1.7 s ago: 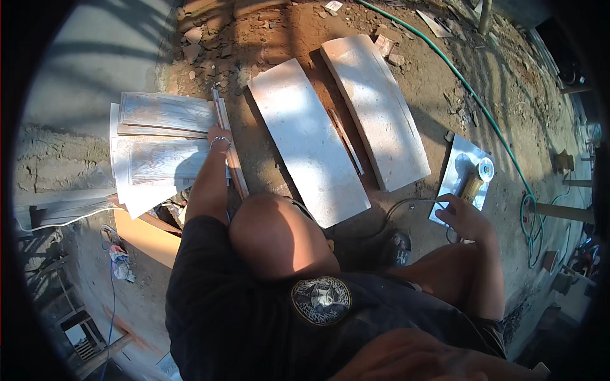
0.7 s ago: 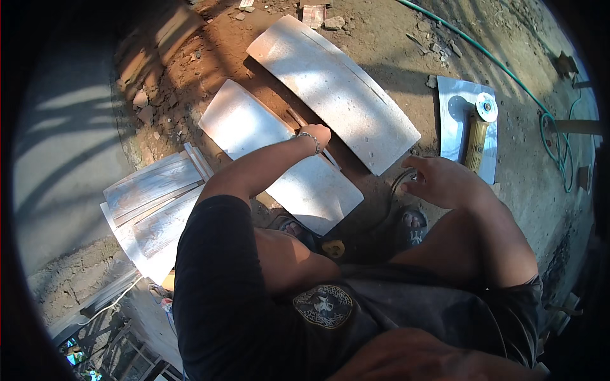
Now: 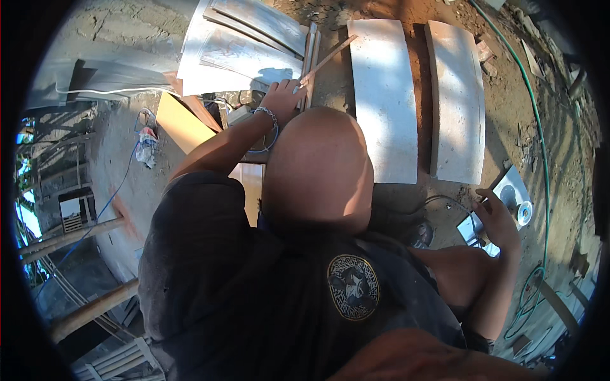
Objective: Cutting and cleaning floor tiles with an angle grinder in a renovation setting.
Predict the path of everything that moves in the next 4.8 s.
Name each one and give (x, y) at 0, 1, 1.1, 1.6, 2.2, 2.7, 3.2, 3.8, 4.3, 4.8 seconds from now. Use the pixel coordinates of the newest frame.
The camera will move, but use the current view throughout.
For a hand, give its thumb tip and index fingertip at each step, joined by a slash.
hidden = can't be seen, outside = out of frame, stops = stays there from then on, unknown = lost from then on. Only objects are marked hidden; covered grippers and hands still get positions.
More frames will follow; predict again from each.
square gray wood-grain tile: hidden (173, 268) (175, 267) (178, 263) (161, 251) (141, 48) outside (441, 20) outside (418, 77)
left hand: (299, 104)/(309, 88) (162, 261)/(150, 269) (160, 268)/(148, 276) (159, 272)/(148, 277) (146, 270)/(137, 263) unknown
right hand: (475, 206)/(479, 196) (501, 180)/(504, 184) (504, 182)/(507, 186) (503, 203)/(505, 210) (494, 184)/(499, 191) (481, 170)/(488, 176) (483, 187)/(491, 180) (485, 181)/(493, 179) (497, 180)/(501, 181) (494, 184)/(500, 189)

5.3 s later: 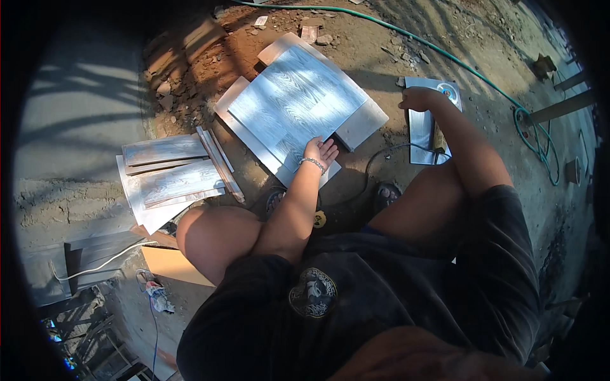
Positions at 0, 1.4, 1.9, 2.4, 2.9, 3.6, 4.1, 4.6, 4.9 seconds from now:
beige cloth rag: hidden (513, 177) (290, 124) (251, 107) (322, 126) (273, 135) (294, 134) (290, 64) (252, 133)
left hand: (321, 136)/(323, 141) (213, 135)/(211, 122) (299, 134)/(291, 109) (249, 162)/(245, 154) (261, 174)/(257, 166) (266, 124)/(278, 119) (267, 165)/(257, 152) (253, 185)/(246, 168) (253, 168)/(249, 150)
right hand: (401, 109)/(410, 106) (524, 189)/(526, 175) (300, 105)/(303, 75) (250, 109)/(252, 97) (329, 127)/(329, 112) (276, 112)/(292, 99) (292, 158)/(283, 128) (280, 66)/(290, 53) (254, 145)/(251, 130)

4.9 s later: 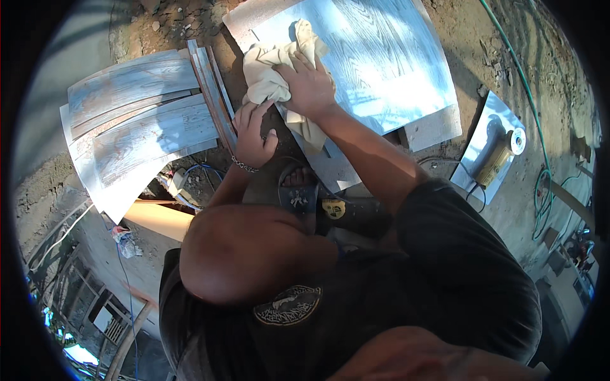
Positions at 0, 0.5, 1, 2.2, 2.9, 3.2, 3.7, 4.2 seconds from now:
beige cloth rag: (281, 74) (442, 95) (414, 107) (434, 88) (290, 36) (345, 143) (366, 190) hidden
left hand: (272, 131)/(272, 104) (308, 193)/(308, 179) (299, 176)/(295, 158) (271, 164)/(268, 152) (271, 154)/(269, 143) (272, 156)/(268, 144) (290, 137)/(295, 116) (268, 133)/(264, 115)
right hand: (278, 93)/(280, 68) (435, 89)/(452, 86) (405, 117)/(424, 106) (425, 81)/(450, 81) (298, 42)/(308, 20) (359, 150)/(357, 129) (374, 175)/(376, 149) (464, 269)/(466, 259)

